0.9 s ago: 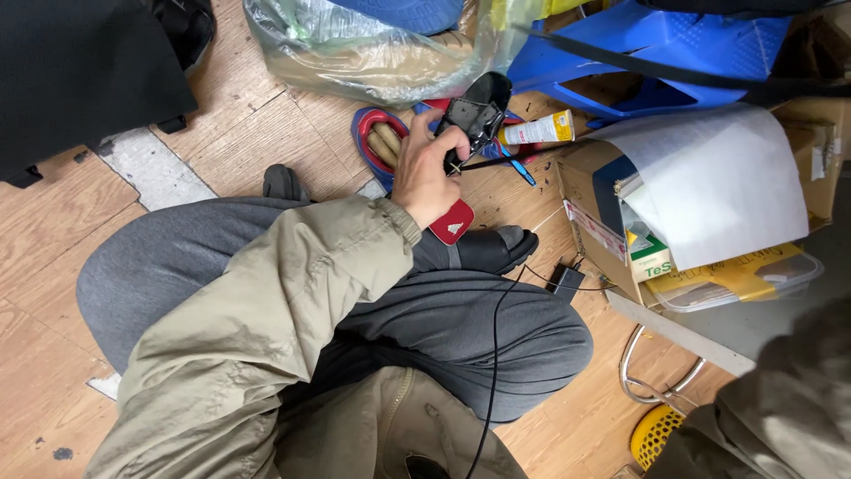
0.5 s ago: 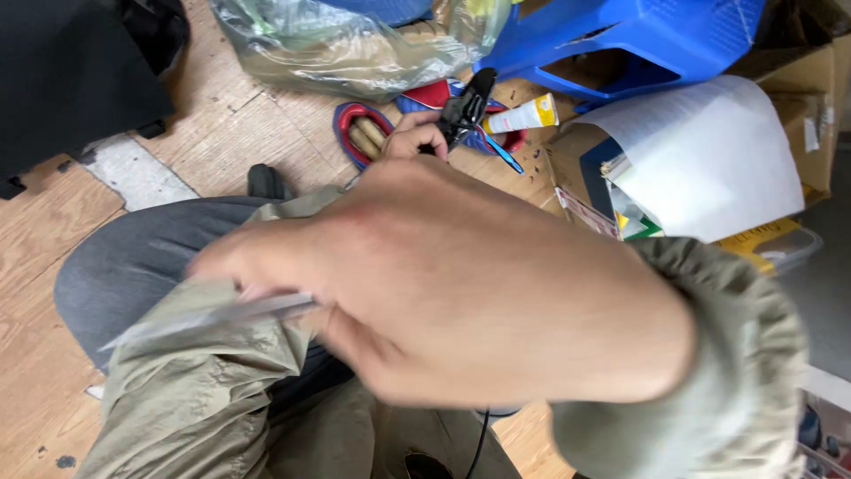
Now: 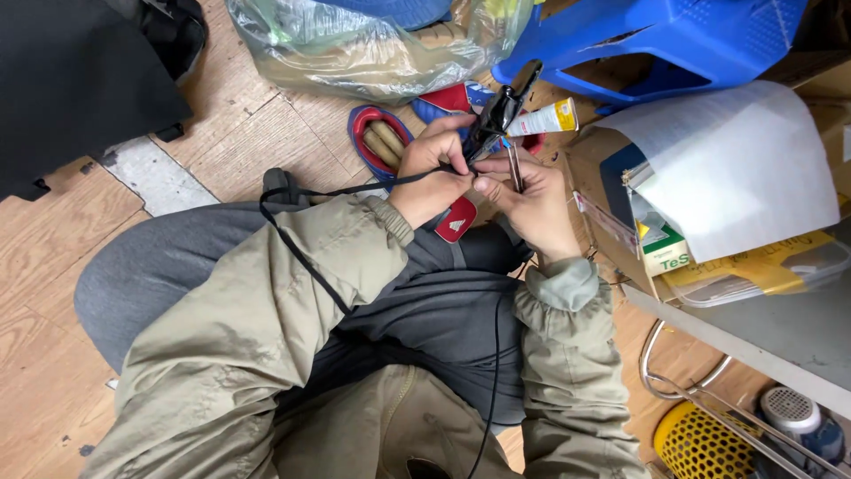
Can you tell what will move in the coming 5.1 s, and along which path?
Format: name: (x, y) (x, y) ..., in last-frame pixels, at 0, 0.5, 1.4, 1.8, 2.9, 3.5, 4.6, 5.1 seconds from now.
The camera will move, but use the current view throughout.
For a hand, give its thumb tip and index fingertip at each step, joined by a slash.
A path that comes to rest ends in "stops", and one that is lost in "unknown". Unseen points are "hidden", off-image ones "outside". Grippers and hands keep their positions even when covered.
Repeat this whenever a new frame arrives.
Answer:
black heeled sandal: (492, 122) (501, 133) (492, 192) (497, 199) (507, 190) (520, 185) (512, 178) (507, 178)
thin metal tool: (515, 166) (509, 173) (540, 204) (535, 232) (532, 229) (544, 216) (538, 211) (544, 203)
left hand: (470, 174)/(461, 169) (476, 184)/(464, 181) (456, 98)/(472, 174) (499, 170)/(493, 199) (495, 140)/(491, 216) (498, 218)/(493, 236) (499, 203)/(497, 223) (497, 210)/(495, 222)
right hand: (475, 179)/(478, 165) (473, 193)/(476, 184) (504, 207)/(506, 207) (505, 224)/(511, 225) (510, 220)/(515, 217) (524, 202)/(528, 201) (515, 198)/(517, 198) (517, 198)/(516, 198)

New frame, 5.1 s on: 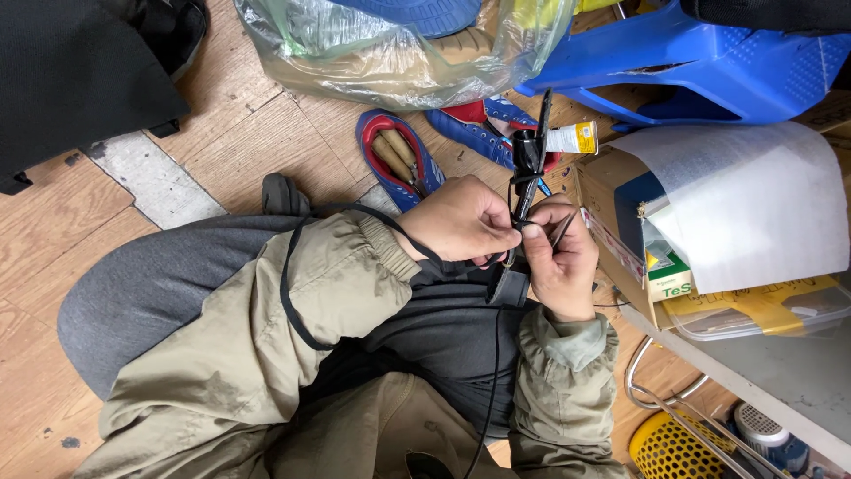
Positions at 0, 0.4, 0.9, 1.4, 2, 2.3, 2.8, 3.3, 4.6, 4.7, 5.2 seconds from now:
black heeled sandal: (525, 200) (533, 198) (537, 187) (544, 194) (538, 219) (534, 216) (535, 220) (526, 208) (534, 201) stops
long black strap: (289, 253) (295, 255) (307, 262) (352, 276) (322, 270) (321, 269) (308, 258) (303, 255) (315, 267) stops
thin metal tool: (562, 229) (577, 226) (580, 235) (585, 246) (581, 250) (579, 250) (550, 278) (588, 260) (580, 246) (581, 243) (572, 237)
left hand: (513, 234)/(509, 245) (521, 239)/(527, 223) (517, 234)/(525, 231) (523, 229)/(529, 235) (523, 237)/(525, 208) (528, 248)/(528, 205) (515, 256)/(532, 212) (510, 244)/(521, 204) (512, 239)/(529, 218) stops
right hand: (534, 221)/(533, 221) (543, 227)/(543, 227) (543, 233)/(545, 233) (544, 240)/(543, 235) (525, 240)/(536, 233) (532, 239)/(539, 235) (546, 244)/(544, 248) (546, 238)/(555, 212) (546, 229)/(554, 205) (545, 223)/(551, 213) (565, 219)/(563, 215)

